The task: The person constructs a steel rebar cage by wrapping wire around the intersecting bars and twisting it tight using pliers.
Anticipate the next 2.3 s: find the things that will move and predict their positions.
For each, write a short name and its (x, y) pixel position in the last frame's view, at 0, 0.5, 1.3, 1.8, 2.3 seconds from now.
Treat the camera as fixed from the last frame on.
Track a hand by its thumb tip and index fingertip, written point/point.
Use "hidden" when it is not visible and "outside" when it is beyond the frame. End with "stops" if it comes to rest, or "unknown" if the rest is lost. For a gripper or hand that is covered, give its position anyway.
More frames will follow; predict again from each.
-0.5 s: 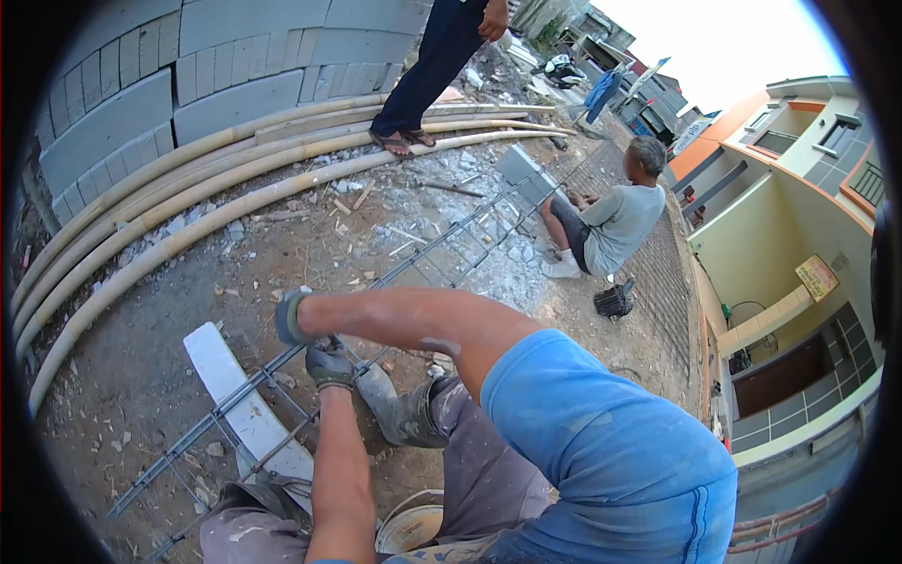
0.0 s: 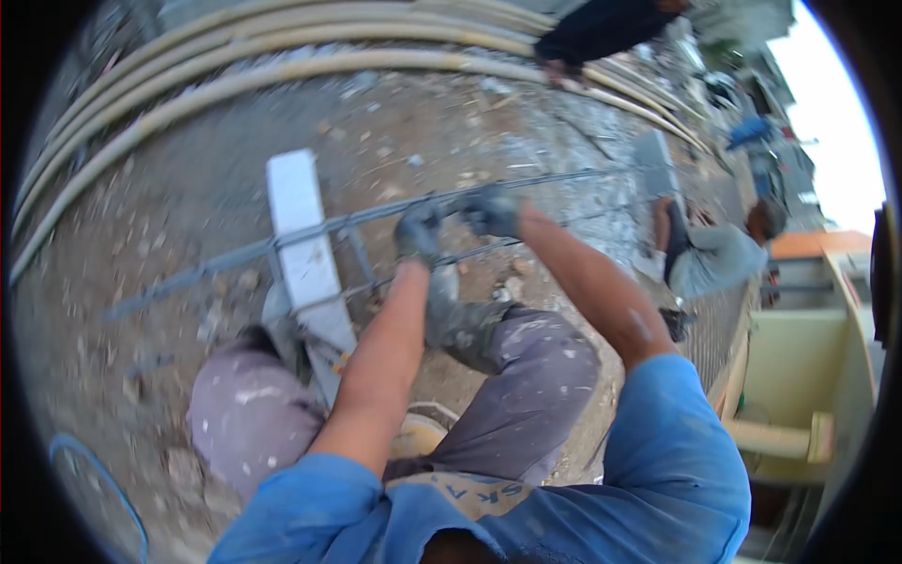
pliers with red-orange handles: (338, 360) (338, 360) (487, 390) (466, 155) (476, 163)
right hand: (462, 212)/(457, 216) (390, 359)/(382, 356) (440, 384)/(433, 379) (467, 157)/(467, 151) (485, 160)/(468, 150)

